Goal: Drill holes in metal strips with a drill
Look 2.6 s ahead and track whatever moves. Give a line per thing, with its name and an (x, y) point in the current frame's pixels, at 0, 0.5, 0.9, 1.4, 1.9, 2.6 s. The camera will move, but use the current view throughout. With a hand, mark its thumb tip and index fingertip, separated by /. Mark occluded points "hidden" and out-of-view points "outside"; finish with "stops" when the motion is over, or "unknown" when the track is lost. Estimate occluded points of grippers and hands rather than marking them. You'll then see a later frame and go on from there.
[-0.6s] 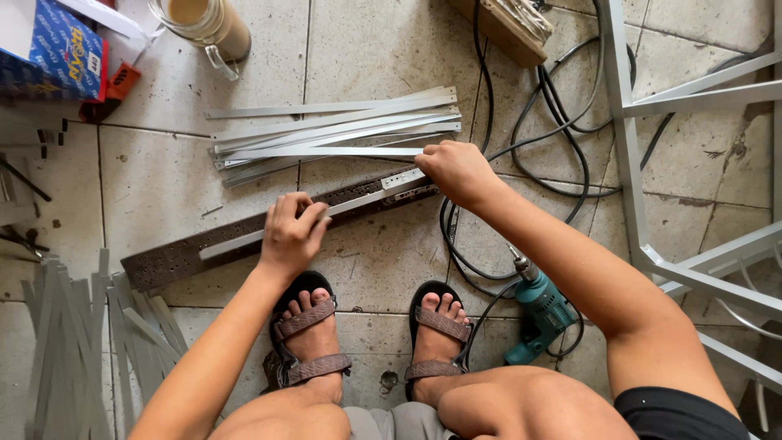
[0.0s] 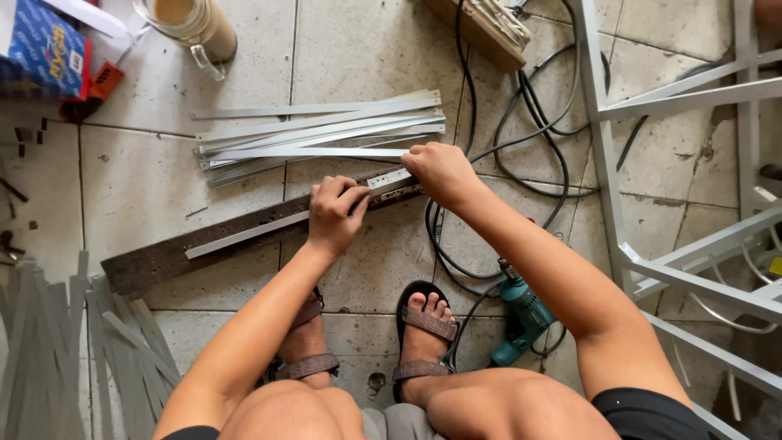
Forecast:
teal electric drill: (523, 310) (523, 310) (523, 310) (533, 302) (566, 268) (500, 219)
thin silver metal strip: (313, 152) (315, 152) (329, 154) stops
right hand: (417, 163)/(419, 173) (420, 166)/(418, 173) (561, 280)/(584, 266) (531, 325)/(532, 327) (577, 311)/(609, 280) (546, 269)/(546, 213)

